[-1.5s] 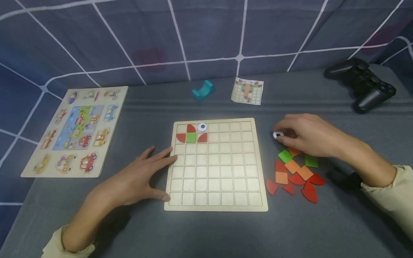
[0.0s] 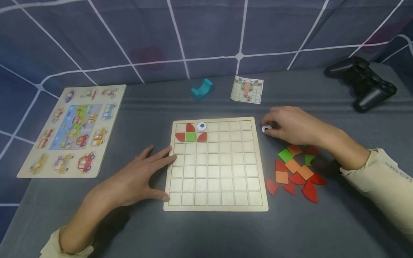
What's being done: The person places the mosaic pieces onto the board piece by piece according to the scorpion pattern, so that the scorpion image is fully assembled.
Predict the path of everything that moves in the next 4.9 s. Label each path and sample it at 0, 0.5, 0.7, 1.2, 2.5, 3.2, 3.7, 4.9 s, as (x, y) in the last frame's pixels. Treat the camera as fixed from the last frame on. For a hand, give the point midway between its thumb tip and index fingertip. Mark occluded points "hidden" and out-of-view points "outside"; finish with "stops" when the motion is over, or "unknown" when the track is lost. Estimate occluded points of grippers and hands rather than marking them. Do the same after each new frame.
orange square tile: (294, 150) hidden hidden hidden (268, 138) (216, 136) stops
right hand: (263, 131) (277, 148) (283, 158) (287, 157) (266, 143) (216, 140) (213, 140) (260, 156)

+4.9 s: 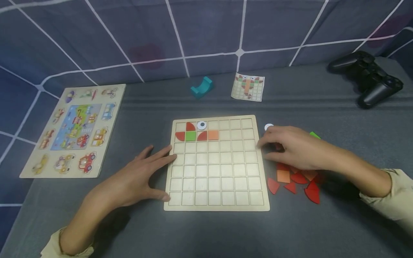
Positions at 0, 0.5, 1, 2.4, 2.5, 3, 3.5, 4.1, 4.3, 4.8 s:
red quarter-circle tile: (283, 167) (283, 167) (283, 164) (249, 143) (242, 140) (225, 132) stops
right hand: (261, 155) (277, 166) (281, 168) (247, 148) (240, 144) (221, 133) (220, 136) (224, 133) (231, 131) (257, 134)

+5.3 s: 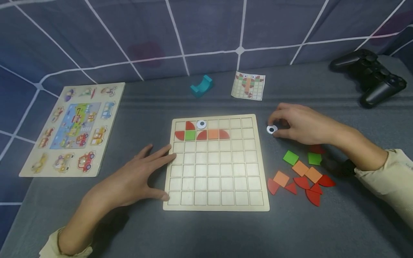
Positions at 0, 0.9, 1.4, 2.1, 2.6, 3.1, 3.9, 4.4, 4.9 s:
white round eye piece: (272, 129) (257, 125) (226, 123) stops
right hand: (271, 132) (257, 128) (226, 124) (223, 124) (223, 124) (227, 121) (272, 142) (286, 157) (286, 163)

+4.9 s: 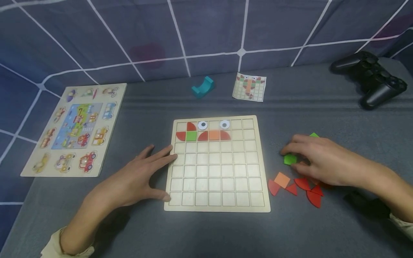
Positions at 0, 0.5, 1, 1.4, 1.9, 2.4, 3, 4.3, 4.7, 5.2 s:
green square tile: (290, 159) (288, 159) (248, 136) (237, 132) stops
right hand: (287, 164) (285, 162) (247, 137) (236, 131) (237, 135) (240, 136) (282, 144) (320, 157) (320, 161) (324, 161)

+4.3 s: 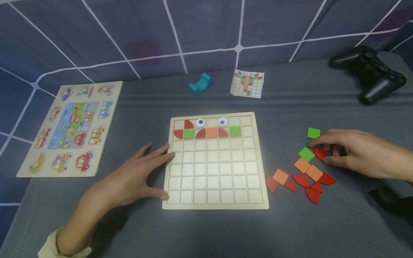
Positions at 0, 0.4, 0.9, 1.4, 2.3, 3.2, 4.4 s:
red quarter-circle tile: (320, 153) (320, 154) (326, 153) (315, 144) (238, 118) (235, 121) (235, 122)
right hand: (319, 154) (318, 158) (322, 157) (316, 147) (235, 121) (233, 123) (273, 164)

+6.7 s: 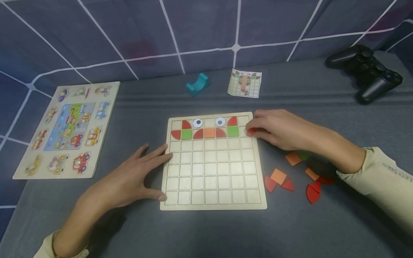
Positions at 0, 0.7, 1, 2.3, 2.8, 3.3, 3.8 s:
green square tile: (303, 155) hidden hidden hidden hidden (311, 156) (317, 154)
right hand: (250, 137) (240, 129) (240, 128) (260, 142) (284, 156) (296, 163) (311, 160)

